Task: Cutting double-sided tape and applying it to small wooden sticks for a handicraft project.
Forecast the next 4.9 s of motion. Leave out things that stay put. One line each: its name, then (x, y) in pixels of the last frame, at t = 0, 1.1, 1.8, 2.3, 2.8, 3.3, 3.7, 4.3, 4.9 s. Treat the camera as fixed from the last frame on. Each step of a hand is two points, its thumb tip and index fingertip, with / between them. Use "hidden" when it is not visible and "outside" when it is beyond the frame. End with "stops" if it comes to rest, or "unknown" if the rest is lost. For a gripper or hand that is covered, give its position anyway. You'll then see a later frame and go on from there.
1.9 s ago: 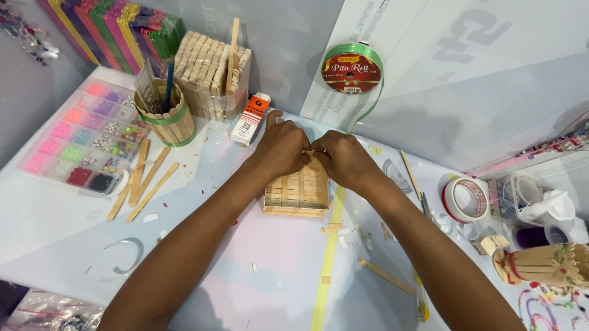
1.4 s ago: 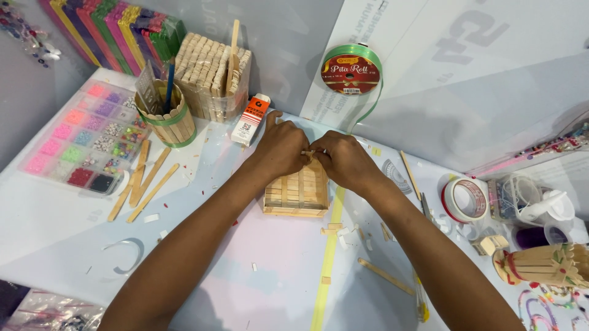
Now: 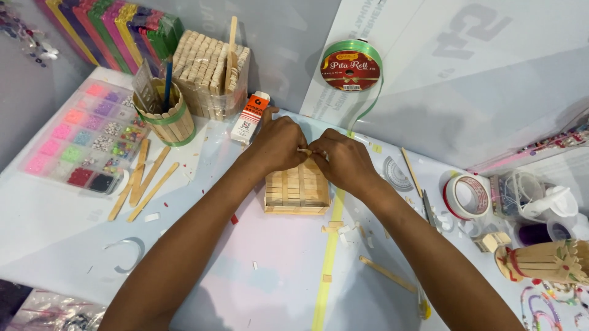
left hand: (302, 158)/(301, 154) (302, 158)/(302, 153) (301, 158)/(302, 153) (302, 158)/(303, 151) (302, 158)/(303, 153) (293, 144)/(302, 137) (296, 139)/(303, 139) (301, 142)/(306, 142) (300, 144)/(306, 142)
right hand: (318, 155)/(314, 151) (317, 156)/(314, 151) (322, 155)/(317, 148) (322, 153)/(318, 148) (323, 152)/(318, 148) (327, 146)/(322, 145) (334, 144)/(328, 141) (337, 143)/(332, 140) (338, 148)/(334, 143)

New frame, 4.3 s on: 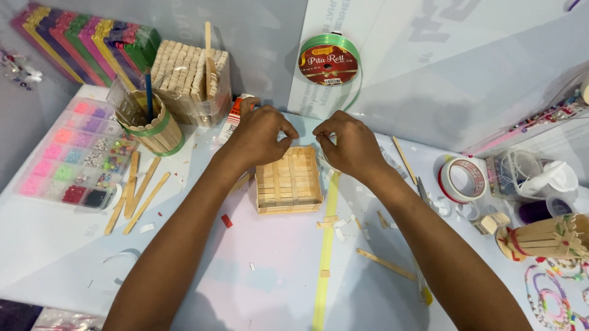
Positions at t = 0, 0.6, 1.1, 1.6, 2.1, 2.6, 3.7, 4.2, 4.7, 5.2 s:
left hand: (287, 141)/(293, 140) (287, 143)/(293, 140) (288, 144)/(292, 142) (288, 144)/(293, 143) (288, 151)/(291, 147) (290, 156)/(292, 149) (283, 152)/(291, 148) stops
right hand: (323, 138)/(318, 135) (325, 143)/(321, 139) (323, 141)/(318, 137) (323, 141)/(316, 138) (314, 149)/(314, 147) (303, 154)/(308, 156) (343, 158)/(343, 155) (306, 156)/(301, 150) (303, 157)/(300, 153) (307, 152)/(308, 147)

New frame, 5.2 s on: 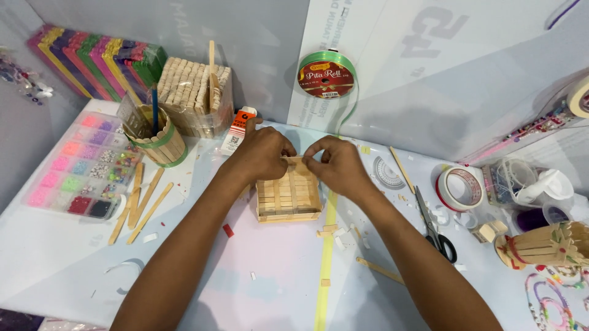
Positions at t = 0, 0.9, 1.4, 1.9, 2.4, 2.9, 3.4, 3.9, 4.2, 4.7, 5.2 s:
short cut piece of wooden stick: (294, 160) (368, 188) (370, 201) (379, 217) (375, 228) (336, 233) (311, 244) (308, 238) (307, 245) stops
left hand: (282, 165)/(293, 158) (376, 196)/(382, 196) (377, 207)/(380, 204) (386, 231)/(386, 209) (378, 232)/(376, 217) (335, 241)/(340, 231) (309, 242)/(313, 234) (298, 240)/(307, 231) (301, 248)/(309, 242) (293, 225)/(298, 226) (208, 214)/(213, 209)
right hand: (307, 162)/(307, 157) (388, 197)/(386, 190) (393, 211)/(387, 205) (406, 224)/(406, 224) (404, 227)/(400, 225) (363, 200)/(360, 195) (343, 181)/(342, 181) (343, 236)/(336, 231) (352, 243)/(348, 239) (352, 238)/(353, 239) (346, 239)/(349, 243)

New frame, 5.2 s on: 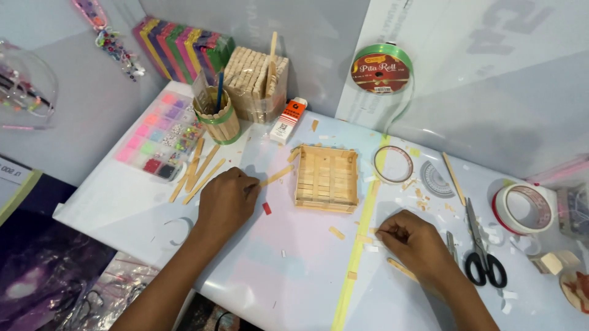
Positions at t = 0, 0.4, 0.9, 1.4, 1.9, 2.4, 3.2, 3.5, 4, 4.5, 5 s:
long wooden popsicle stick: (270, 179) (271, 179) (273, 172) (277, 167) (268, 170) (267, 169) (258, 182) stops
long wooden popsicle stick: (408, 272) (408, 272) (408, 272) (408, 272) (408, 272) (408, 272) (408, 272) (408, 272) (408, 272) (408, 272) (407, 255)
left hand: (252, 188)/(257, 185) (256, 189)/(259, 183) (266, 174)/(271, 175) (268, 168)/(278, 170) (269, 170)/(275, 169) (264, 173)/(269, 165) (291, 183)/(297, 179) (330, 231)/(336, 229) (334, 236)/(334, 234) (321, 204)/(324, 200) (352, 213)/(364, 197)
right hand: (380, 235)/(382, 239) (380, 235)/(384, 240) (380, 232)/(375, 221) (381, 232)/(377, 230) (383, 230)/(384, 223) (410, 222)/(404, 218) (388, 229)/(385, 223) (387, 230)/(382, 225) (392, 229)/(384, 224) (425, 254)/(422, 249) (407, 258)/(408, 257)

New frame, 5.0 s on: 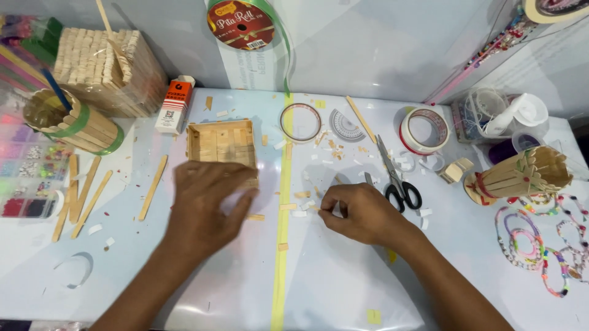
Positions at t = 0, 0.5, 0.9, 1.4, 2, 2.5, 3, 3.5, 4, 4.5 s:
long wooden popsicle stick: (331, 211) (306, 212) (286, 208) (283, 197) (245, 189) (248, 185) (257, 192) (252, 190) (249, 189) (251, 184)
small wooden stick offcut: (302, 194) (302, 194) (302, 194) (302, 194) (300, 195) (300, 195) (299, 176) (297, 182) (294, 187) hidden
left hand: (252, 192)/(257, 173) (276, 201)/(285, 210) (261, 202)/(265, 206) (252, 204)/(254, 201) (254, 180)/(254, 170) (253, 177)/(253, 166) (258, 185)/(259, 171) (249, 184)/(257, 175) (245, 182)/(251, 177) (246, 181)/(251, 174)
right hand: (327, 216)/(328, 215) (316, 207)/(314, 208) (311, 205)/(306, 209) (323, 189)/(318, 193) (309, 196)/(304, 187) (310, 199)/(307, 195) (305, 183)/(301, 175) (305, 189)/(300, 181) (303, 191)/(297, 186) (278, 204)/(266, 199)

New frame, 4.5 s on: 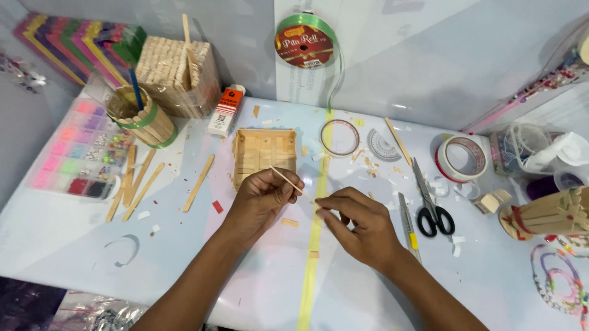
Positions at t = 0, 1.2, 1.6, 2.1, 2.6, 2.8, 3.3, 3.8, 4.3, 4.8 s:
long wooden popsicle stick: (298, 189) (402, 142) (398, 129) (300, 183) (293, 181) (297, 181) (299, 179) (360, 150) (404, 150) (404, 150)
left hand: (293, 185)/(297, 180) (269, 174)/(277, 158) (272, 175)/(277, 162) (293, 182)/(295, 171) (285, 183)/(285, 173) (281, 182)/(286, 175) (276, 179)/(283, 172) (271, 173)/(272, 166) stops
right hand: (322, 211)/(313, 204) (409, 159)/(412, 160) (407, 146)/(406, 155) (337, 197)/(330, 196) (332, 187)/(331, 182) (341, 180)/(334, 178) (349, 178)/(340, 172) (382, 166)/(381, 161) (382, 178)/(377, 172) (341, 202)/(336, 198)

